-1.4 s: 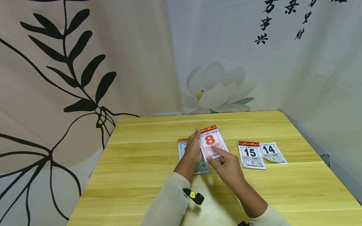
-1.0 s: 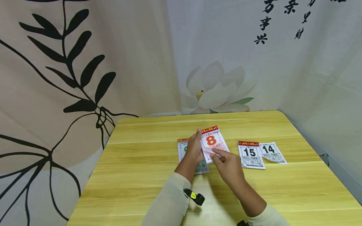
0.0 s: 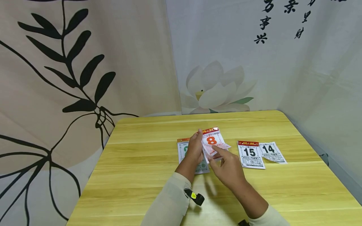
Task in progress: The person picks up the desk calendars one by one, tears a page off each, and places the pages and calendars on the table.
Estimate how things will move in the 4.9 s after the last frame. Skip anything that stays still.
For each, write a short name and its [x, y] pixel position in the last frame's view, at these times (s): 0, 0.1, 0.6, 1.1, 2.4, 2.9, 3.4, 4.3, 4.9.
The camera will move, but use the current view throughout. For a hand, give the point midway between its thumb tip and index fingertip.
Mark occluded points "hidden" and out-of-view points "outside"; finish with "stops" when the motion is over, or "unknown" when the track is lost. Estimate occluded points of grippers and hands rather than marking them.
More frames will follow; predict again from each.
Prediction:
calendar page with red 8: [214, 144] [215, 144] [215, 145] [215, 145] [226, 143] [235, 139] [240, 138] [232, 144] [230, 148]
left hand: [199, 129] [199, 129] [200, 130] [200, 130] [200, 132] [199, 134] [196, 134] [204, 137] [199, 140]
right hand: [207, 152] [209, 152] [208, 151] [207, 150] [231, 139] [241, 137] [243, 137] [225, 149] [221, 154]

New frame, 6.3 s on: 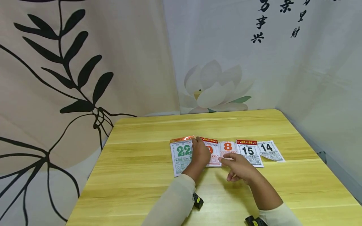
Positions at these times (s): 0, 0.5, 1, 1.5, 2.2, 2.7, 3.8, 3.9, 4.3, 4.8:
large green-numbered tear-off calendar: [185, 156] [181, 156] [184, 158] [182, 158] [181, 157] [181, 157] [179, 153] [180, 152] [180, 151] [183, 146]
calendar page with green 22: [185, 157] [181, 157] [186, 161] [182, 159] [182, 159] [182, 159] [180, 154] [180, 154] [181, 152] [183, 148]
left hand: [198, 142] [197, 142] [184, 139] [167, 145] [164, 145] [163, 144] [166, 134] [166, 133] [167, 131] [168, 127]
right hand: [218, 157] [218, 158] [218, 159] [215, 160] [207, 159] [196, 160] [192, 160] [192, 159] [191, 158] [192, 155]

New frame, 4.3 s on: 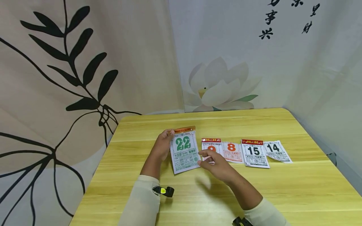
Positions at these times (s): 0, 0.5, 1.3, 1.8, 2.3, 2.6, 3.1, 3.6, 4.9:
large green-numbered tear-off calendar: [184, 151] [187, 146] [193, 134] [195, 134] [200, 134] [201, 136] stops
calendar page with green 22: [185, 152] [187, 148] [193, 136] [196, 135] [200, 136] [202, 136] stops
left hand: [171, 130] [172, 126] [172, 117] [172, 116] [176, 118] [178, 119] stops
right hand: [195, 158] [196, 154] [207, 153] [199, 153] [196, 155] [198, 153] [206, 151] [205, 152] [199, 156]

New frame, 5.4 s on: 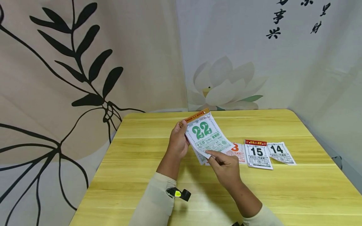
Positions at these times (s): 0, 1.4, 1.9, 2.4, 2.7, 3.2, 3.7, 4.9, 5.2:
large green-numbered tear-off calendar: [205, 137] [202, 142] [200, 145] [198, 148] [196, 149] [190, 147] [187, 148] [170, 147] [167, 146]
calendar page with green 22: [208, 136] [209, 141] [212, 143] [220, 145] [223, 142] [236, 128] [240, 126] [202, 136] [196, 141]
left hand: [184, 119] [184, 122] [184, 124] [184, 125] [182, 126] [175, 125] [175, 126] [159, 127] [158, 126]
right hand: [204, 155] [214, 145] [221, 141] [232, 137] [237, 135] [255, 131] [250, 131] [203, 146] [192, 151]

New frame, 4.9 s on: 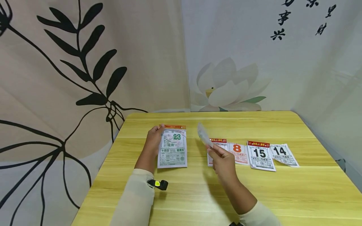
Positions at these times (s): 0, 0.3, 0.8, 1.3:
calendar page with green 22: [205, 137] [199, 142] [195, 149] [195, 149]
right hand: [206, 146] [195, 151] [184, 160] unknown

